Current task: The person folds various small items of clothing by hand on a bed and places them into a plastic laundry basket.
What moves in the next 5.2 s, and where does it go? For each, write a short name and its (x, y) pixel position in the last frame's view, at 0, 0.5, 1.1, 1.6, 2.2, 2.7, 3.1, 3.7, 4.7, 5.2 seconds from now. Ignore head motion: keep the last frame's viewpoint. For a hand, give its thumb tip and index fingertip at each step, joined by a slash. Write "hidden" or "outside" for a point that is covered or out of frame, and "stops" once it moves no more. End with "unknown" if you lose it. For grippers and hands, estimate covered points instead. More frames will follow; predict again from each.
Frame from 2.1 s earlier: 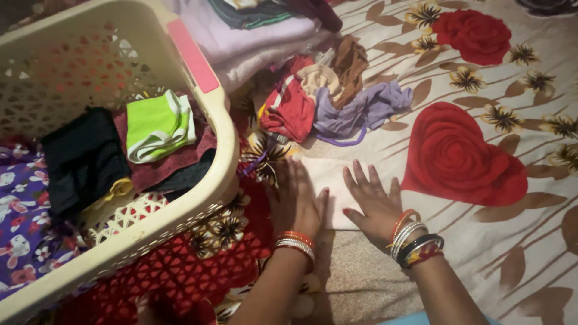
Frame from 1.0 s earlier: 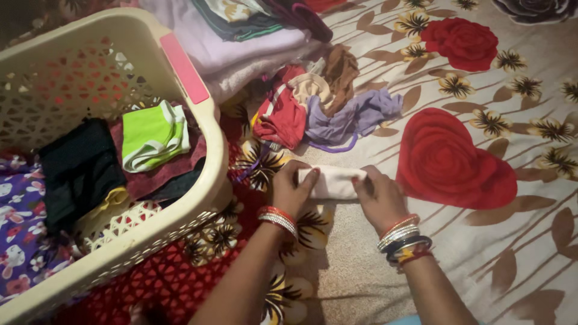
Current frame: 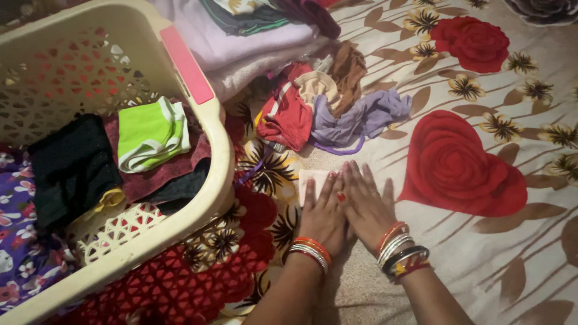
pale pink cloth: (327, 185) (339, 186) (350, 204) (162, 228) outside outside (11, 155) (15, 152) outside outside
left hand: (354, 222)/(347, 182) (330, 206)/(334, 173) (326, 200)/(322, 186) (144, 216)/(150, 184) outside outside outside (30, 174)/(6, 150) (41, 145)/(13, 98) (277, 174)/(266, 120)
right hand: (339, 198)/(346, 164) (344, 215)/(347, 164) (373, 198)/(373, 184) (231, 204)/(237, 163) (44, 254)/(57, 231) (38, 188)/(46, 170) (69, 146)/(81, 129) (64, 149)/(86, 133) (71, 122)/(59, 95) (282, 138)/(279, 113)

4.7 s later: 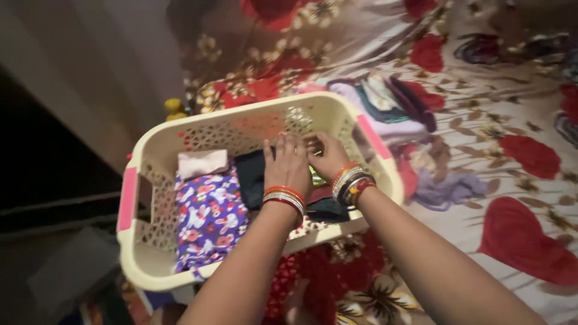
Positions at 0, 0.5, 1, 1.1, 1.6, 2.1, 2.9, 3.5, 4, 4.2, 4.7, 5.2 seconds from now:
red shorts with yellow trim: (406, 172) (406, 172) (406, 172) (406, 172) (397, 168) (417, 204) (524, 172) (455, 256) (454, 258) (468, 249) (457, 252) (479, 265)
left hand: (302, 161)/(297, 137) (421, 201)/(420, 170) (429, 215)/(423, 192) (418, 203)/(400, 183) (398, 186)/(389, 175) (436, 255)/(431, 242) (461, 157)/(464, 143) (414, 295)/(410, 282) (421, 276)/(414, 274) (427, 258)/(426, 253) (401, 230)/(391, 227) (449, 239)/(436, 229)
right hand: (306, 152)/(303, 138) (420, 182)/(420, 168) (438, 204)/(440, 198) (438, 202)/(439, 196) (436, 216)/(432, 214) (436, 227)/(426, 225) (563, 175)/(549, 171) (499, 290)/(493, 291) (473, 278)/(485, 272) (435, 272)/(438, 263) (439, 285)/(445, 283) (497, 308)/(505, 314)

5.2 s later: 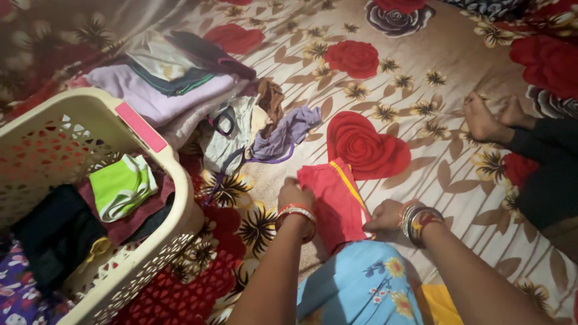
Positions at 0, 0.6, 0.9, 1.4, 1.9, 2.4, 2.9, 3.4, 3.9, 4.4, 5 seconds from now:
red shorts with yellow trim: (334, 203) (338, 201) (324, 181) (261, 161) (143, 172) (88, 227) (158, 233) (155, 233) (167, 242) (149, 243) (149, 243)
left hand: (307, 188)/(296, 182) (310, 193)/(313, 196) (300, 172)/(289, 165) (224, 153)/(219, 145) (125, 137)/(131, 147) (77, 209)/(78, 214) (147, 242)/(151, 235) (142, 237)/(134, 227) (175, 257)/(184, 249) (130, 186)/(121, 174) (268, 165)/(259, 142)
right hand: (367, 228)/(376, 228) (359, 179)/(351, 187) (355, 158)/(347, 156) (293, 144)/(286, 124) (174, 117)/(177, 114) (140, 176)/(151, 157) (182, 206)/(180, 182) (189, 213)/(170, 192) (189, 235)/(196, 231) (135, 177)/(129, 167) (285, 143)/(282, 141)

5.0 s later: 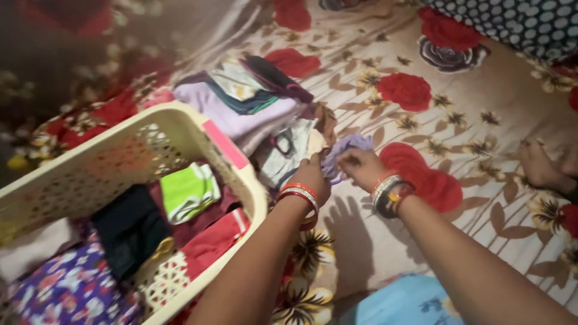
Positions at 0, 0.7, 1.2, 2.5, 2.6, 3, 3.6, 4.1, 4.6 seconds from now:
lavender underwear: (348, 152) (351, 161) (346, 224) (336, 248) (334, 242) (344, 202) (342, 213) (360, 193) (368, 191)
left hand: (325, 183)/(317, 161) (338, 196)/(336, 184) (333, 232)/(328, 246) (299, 217)/(316, 214) (305, 210)/(309, 204) (322, 198)/(311, 178) (318, 222)/(307, 220) (351, 213)/(348, 199) (346, 211)/(336, 204)
right hand: (341, 164)/(338, 162) (353, 191)/(351, 192) (351, 209)/(352, 214) (346, 241)/(336, 203) (351, 243)/(343, 203) (383, 212)/(382, 177) (374, 222)/(372, 217) (348, 201)/(351, 195) (397, 171)/(383, 169)

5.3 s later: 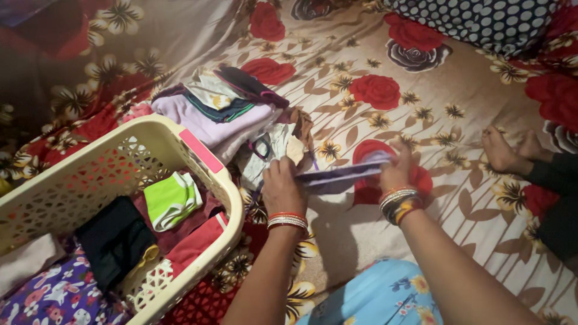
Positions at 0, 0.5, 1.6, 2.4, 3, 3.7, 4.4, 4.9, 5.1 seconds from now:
lavender underwear: (341, 176) (324, 231) (324, 229) (350, 215) (351, 222) (326, 196) (241, 166) (197, 214) (204, 227)
left hand: (294, 180)/(290, 167) (298, 266)/(296, 259) (292, 244)/(276, 241) (359, 231)/(338, 193) (335, 216)/(323, 217) (305, 209)/(299, 180) (209, 173)/(209, 169) (178, 228)/(167, 224) (188, 242)/(176, 233)
right hand: (384, 167)/(394, 147) (370, 239)/(361, 236) (333, 252)/(359, 204) (364, 200)/(361, 206) (361, 211)/(374, 225) (346, 191)/(342, 175) (256, 149)/(256, 140) (212, 201)/(203, 178) (218, 210)/(209, 194)

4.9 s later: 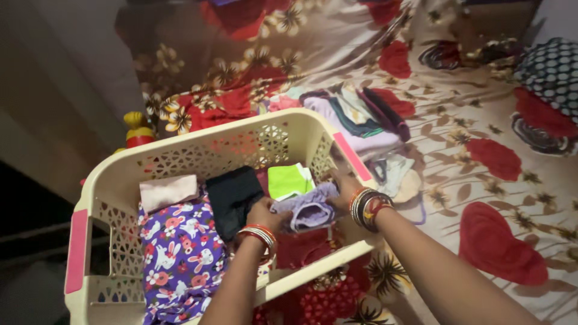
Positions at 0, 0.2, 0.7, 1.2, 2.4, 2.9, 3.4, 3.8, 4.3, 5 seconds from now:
lavender underwear: (307, 208) (304, 221) (306, 225) stops
white garment with dark trim: (393, 173) (393, 173) (393, 173) (393, 173) (393, 173) (394, 169) (448, 209) (476, 224) (502, 243) (533, 232)
left hand: (290, 214)/(277, 206) (290, 229)/(277, 217) (291, 224)/(281, 204) (300, 248)/(309, 234) (376, 196)/(350, 184) (379, 197)/(367, 197) (428, 231)/(413, 210) (460, 209)/(453, 205) (475, 209)/(468, 205) (457, 203)/(443, 192)
right hand: (328, 201)/(325, 178) (326, 211)/(320, 193) (324, 217)/(315, 199) (315, 231)/(315, 228) (411, 212)/(413, 200) (403, 209)/(399, 204) (446, 216)/(437, 221) (454, 217)/(447, 231) (498, 206)/(478, 205) (550, 200)/(544, 197)

